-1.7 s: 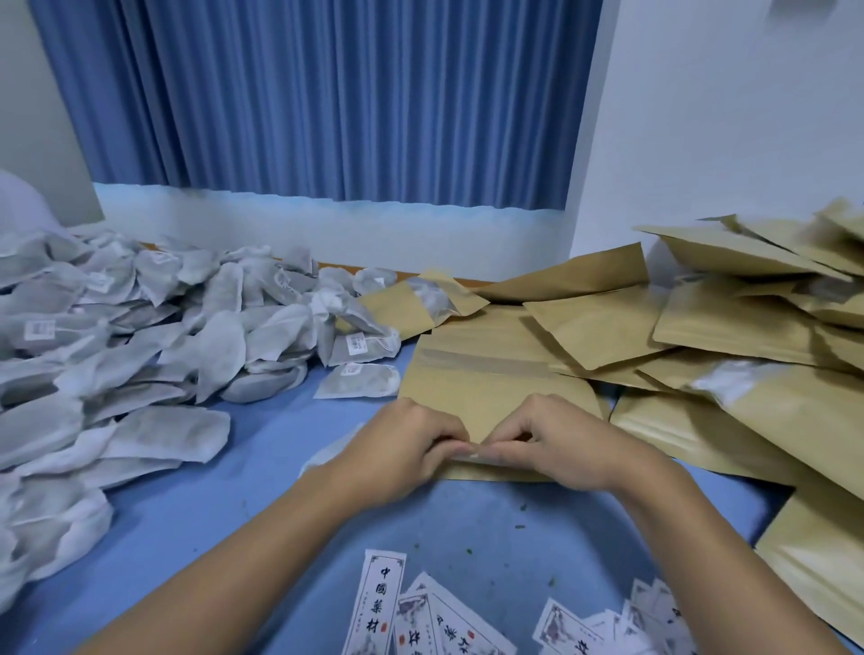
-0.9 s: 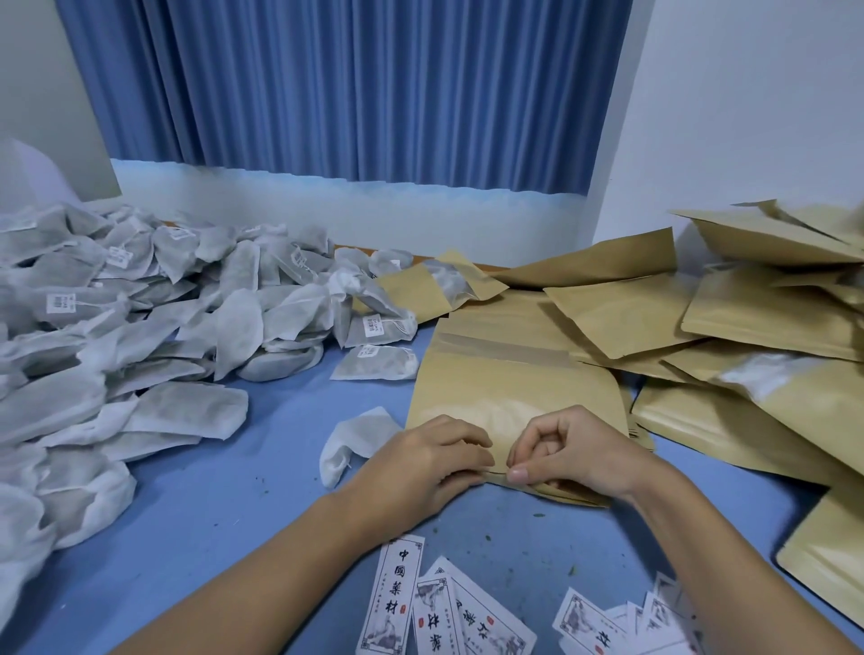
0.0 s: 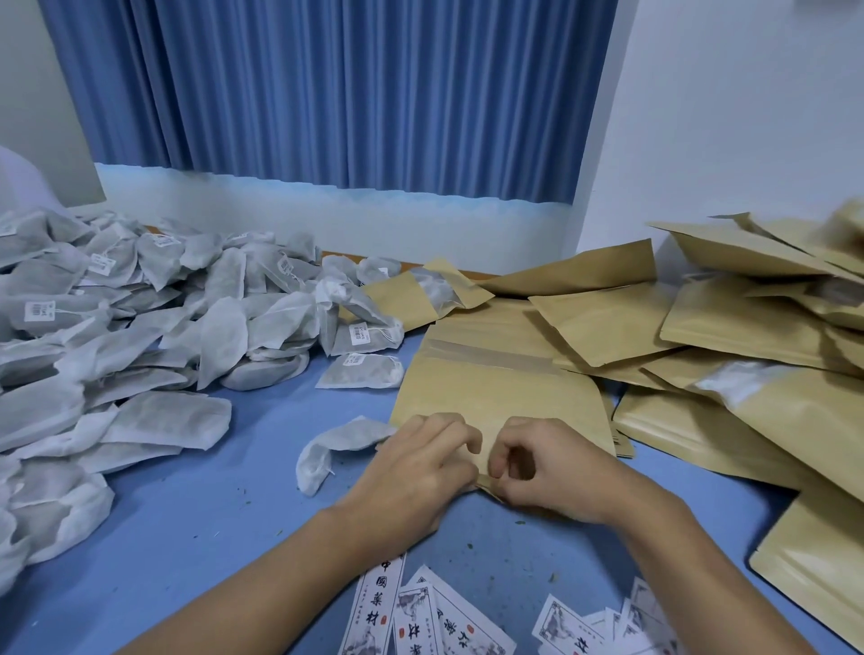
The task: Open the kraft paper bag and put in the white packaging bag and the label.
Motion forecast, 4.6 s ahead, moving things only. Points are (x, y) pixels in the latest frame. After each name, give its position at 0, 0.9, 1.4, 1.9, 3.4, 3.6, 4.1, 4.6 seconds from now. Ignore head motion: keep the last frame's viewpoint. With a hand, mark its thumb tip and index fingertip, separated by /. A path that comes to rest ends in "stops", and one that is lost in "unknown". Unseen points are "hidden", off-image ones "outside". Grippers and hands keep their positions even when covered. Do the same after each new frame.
kraft paper bag with window: (499, 402) (468, 356) (504, 356) (501, 371) (493, 350) (483, 351) (469, 350) (450, 321)
printed white label: (567, 629) (567, 629) (567, 629) (580, 654) (489, 365) (478, 366) hidden hidden
crumpled white sachet: (335, 446) (335, 446) (335, 446) (335, 446) (373, 449) (384, 464) (472, 450) hidden
left hand: (455, 474)/(463, 479) (485, 394)/(485, 383) (554, 437)/(550, 430) outside/(555, 600) (359, 474)/(367, 432) (354, 446)/(387, 404) (467, 406)/(461, 390) (472, 342)/(482, 354)
right hand: (500, 487)/(502, 486) (539, 402)/(497, 377) (582, 381)/(544, 335) (575, 398)/(529, 364) (537, 372)/(506, 357) (526, 375)/(492, 354) (498, 380)/(470, 362) (516, 333)/(498, 332)

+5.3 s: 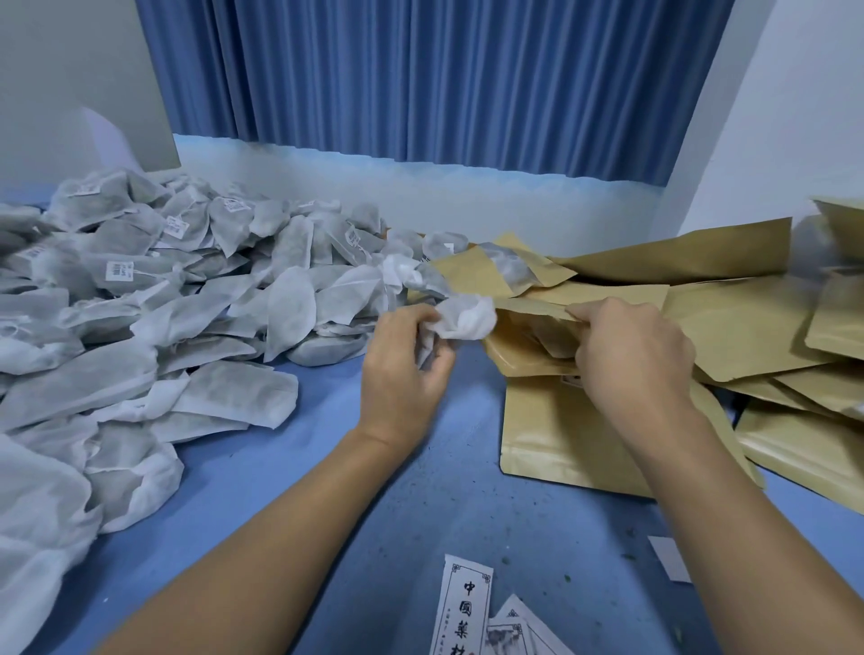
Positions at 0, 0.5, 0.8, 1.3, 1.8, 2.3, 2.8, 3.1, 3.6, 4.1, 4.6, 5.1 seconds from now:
kraft paper bag with window: (560, 324) (545, 310) (562, 325) (555, 327) (563, 320) (551, 330) (552, 330) (554, 314) (551, 334) (541, 335) (552, 314) (588, 321)
white mesh sachet: (425, 280) (425, 280) (425, 280) (442, 324) (566, 360) (556, 336) (562, 334) hidden hidden hidden hidden hidden
white mesh sachet with tag: (443, 325) (443, 325) (443, 325) (443, 325) (443, 325) (442, 336) (450, 356) (580, 350) hidden hidden hidden hidden
white mesh sachet with tag: hidden hidden hidden hidden (460, 304) (460, 304) (460, 304) (460, 304) (460, 304) (458, 346) (578, 377) hidden
left hand: (438, 337)/(432, 311) (553, 309)/(556, 316) (522, 308)/(530, 307) (440, 347)/(433, 338) (547, 354)/(540, 366) (449, 318)/(451, 319) (453, 362)/(440, 360) (566, 345)/(569, 339) (441, 295)/(456, 302) (454, 360)/(451, 354) (563, 385)/(558, 389) (601, 355)/(597, 346)
right hand: (606, 334)/(575, 320) (587, 314)/(560, 300) (620, 317)/(585, 298) (616, 320)/(585, 297) (609, 326)/(575, 304) (615, 321)/(579, 296) (616, 315)/(587, 280) (609, 321)/(563, 293) (610, 311)/(594, 293) (602, 311)/(583, 295) (614, 314)/(585, 298) (646, 338)/(612, 307)

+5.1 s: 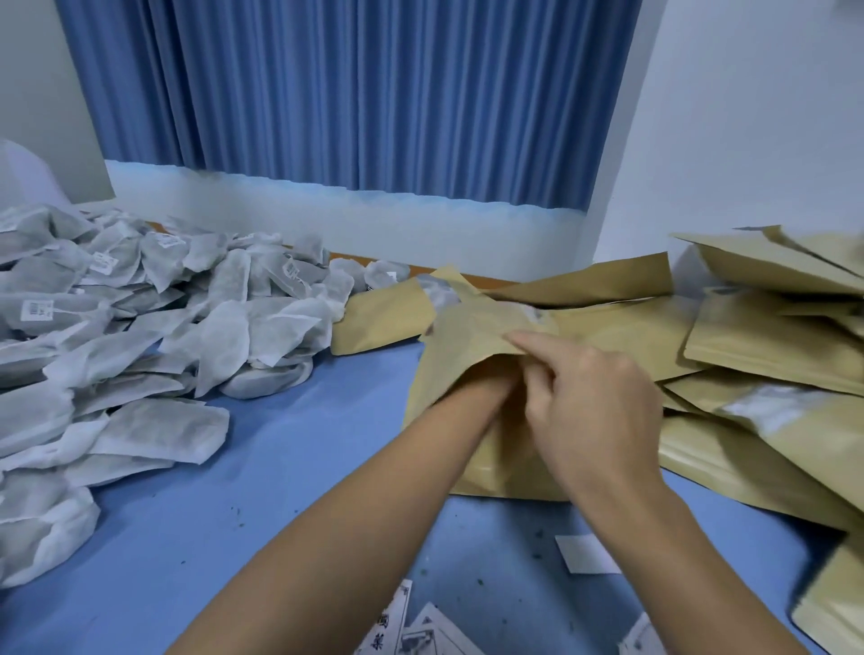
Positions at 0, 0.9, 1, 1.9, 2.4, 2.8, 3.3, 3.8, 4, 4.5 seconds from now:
kraft paper bag with window: (486, 344) (484, 404) (492, 405) (540, 423) (560, 436) (554, 440) (534, 435) (554, 434) (664, 364) (810, 262)
left hand: (511, 373)/(511, 365) (425, 455)/(436, 446) (438, 455)/(447, 446) (490, 484)/(505, 511) (525, 519)/(537, 600) (520, 532)/(519, 561) (514, 523)/(509, 529) (515, 489)/(527, 454) (648, 393)/(680, 369) (798, 286)/(793, 288)
right hand: (532, 358)/(506, 332) (615, 500)/(603, 481) (624, 476)/(601, 502) (643, 500)/(637, 506) (543, 536)/(547, 547) (534, 538)/(541, 559) (576, 521)/(570, 532) (698, 493)/(651, 524) outside/(853, 498) outside

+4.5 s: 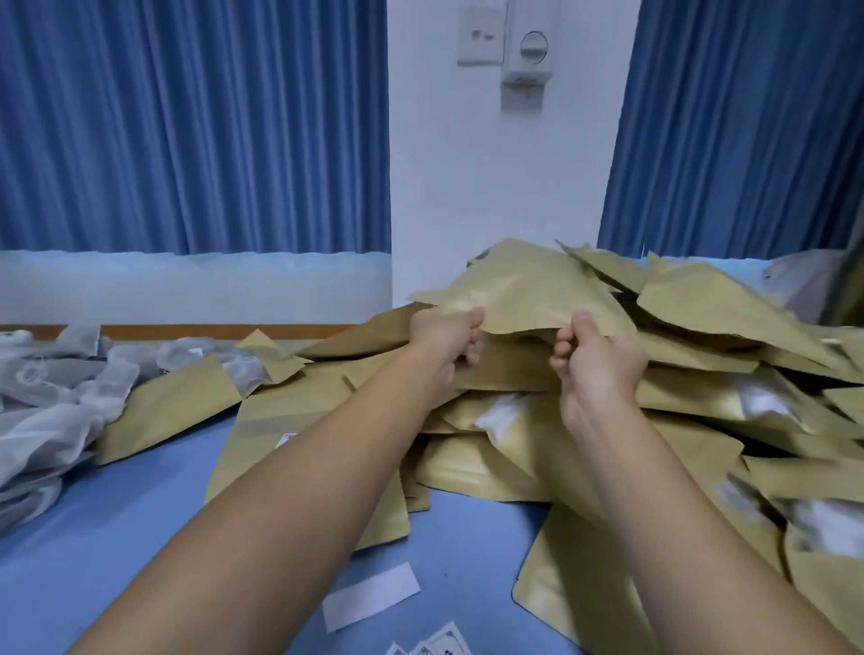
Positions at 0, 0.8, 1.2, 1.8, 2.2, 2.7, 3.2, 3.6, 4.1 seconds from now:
kraft paper bag with window: (527, 290) (517, 256) stops
kraft paper bag with white sticker: (290, 439) (308, 475) (282, 503) (229, 500) (243, 506) (246, 491) (214, 449) (261, 424) (243, 438)
left hand: (480, 320)/(475, 323) (286, 578)/(288, 506) (225, 612)/(213, 596) (163, 547)/(201, 570) (178, 545)/(201, 574) (171, 540)/(187, 587) (105, 553)/(151, 568) (234, 505)/(222, 524) (276, 471)/(293, 469)
right hand: (578, 319)/(571, 330) (302, 566)/(313, 504) (258, 630)/(293, 595) (144, 598)/(155, 586) (190, 560)/(182, 583) (226, 508)/(234, 522) (273, 506)/(265, 512) (254, 522)/(236, 514) (315, 474)/(294, 458)

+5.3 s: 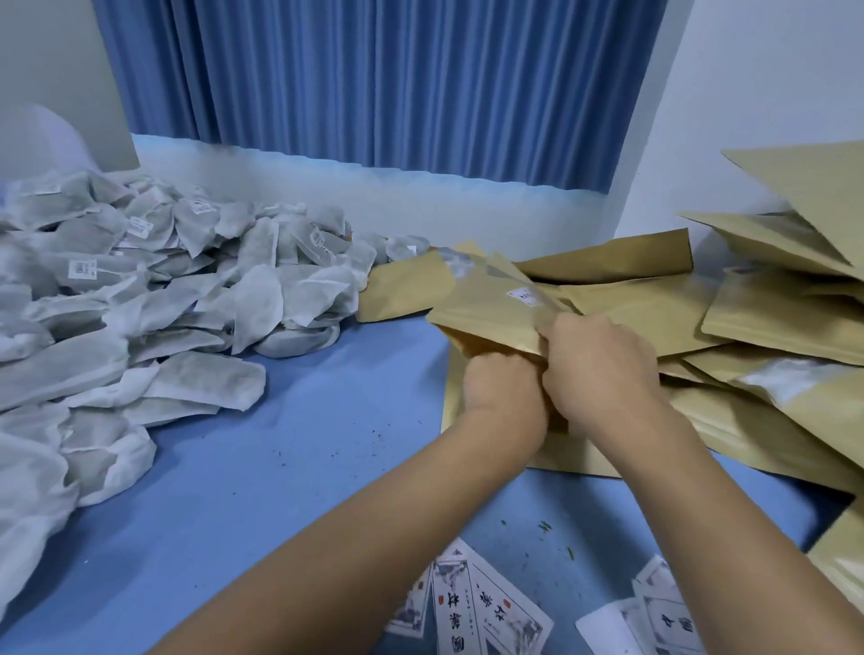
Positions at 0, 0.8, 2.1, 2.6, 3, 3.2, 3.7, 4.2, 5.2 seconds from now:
kraft paper bag with white sticker: (499, 311) (485, 336) (484, 316) (495, 313) (480, 316) (484, 318) (493, 321) (472, 316) (468, 301)
white mesh sachet: (257, 305) (257, 305) (262, 309) (436, 343) hidden hidden hidden hidden hidden
white mesh sachet: hidden hidden hidden hidden (427, 394) (427, 394) (481, 422) hidden hidden
white mesh sachet with tag: hidden hidden hidden hidden (384, 376) (384, 376) (384, 376) (384, 376) (481, 358)
left hand: (520, 382)/(525, 388) (285, 399)/(296, 374) (341, 300)/(323, 279) (437, 371)/(422, 383) (499, 366)/(506, 364) (527, 374)/(520, 364) (494, 472)/(489, 423) (488, 374)/(493, 365) (479, 386)/(501, 375)
right hand: (569, 348)/(557, 348) (492, 352)/(521, 359) (537, 338)/(525, 335) (541, 332)/(527, 331) (541, 341)/(523, 347) (547, 342)/(527, 346) (546, 338)/(532, 331) (545, 341)/(526, 350) (528, 341)/(523, 337)

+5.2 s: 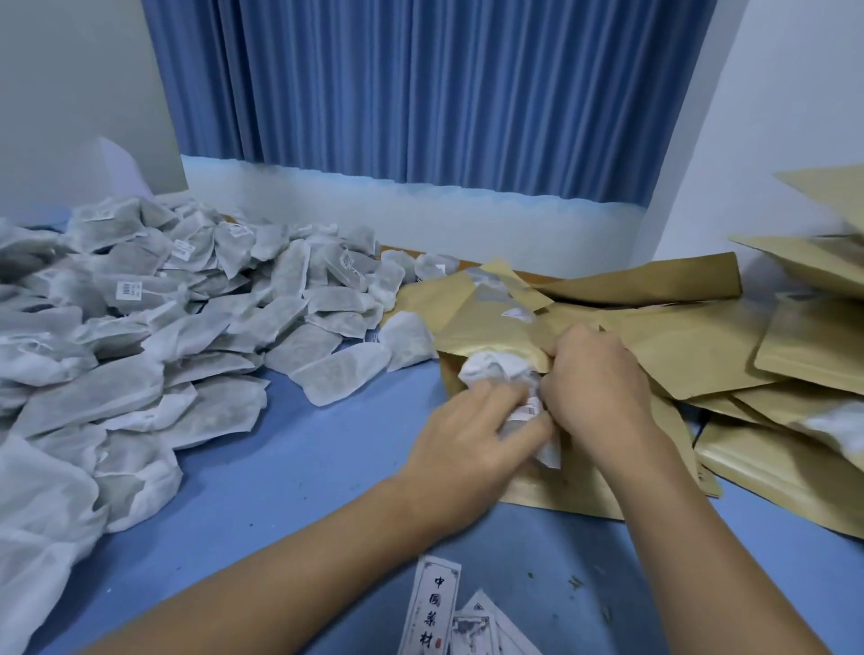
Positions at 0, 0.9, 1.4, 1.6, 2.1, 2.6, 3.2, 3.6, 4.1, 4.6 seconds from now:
kraft paper bag with white sticker: (497, 331) (499, 346) (485, 348) (475, 347) (518, 335) (524, 415) (543, 439) (568, 440) (607, 437) (628, 459)
long white mesh sachet: (343, 371) (384, 374) hidden hidden hidden hidden hidden hidden hidden hidden
left hand: (507, 422)/(531, 412) (382, 383)/(374, 370) (510, 397)/(513, 378) unknown
right hand: (560, 374)/(556, 371) (554, 373)/(550, 368) (562, 381)/(541, 385) (542, 380)/(533, 382) (593, 339)/(557, 309) (611, 494)/(610, 472) (627, 530)/(613, 551) (650, 523)/(650, 528) (669, 519)/(670, 525) (607, 523)/(610, 539)

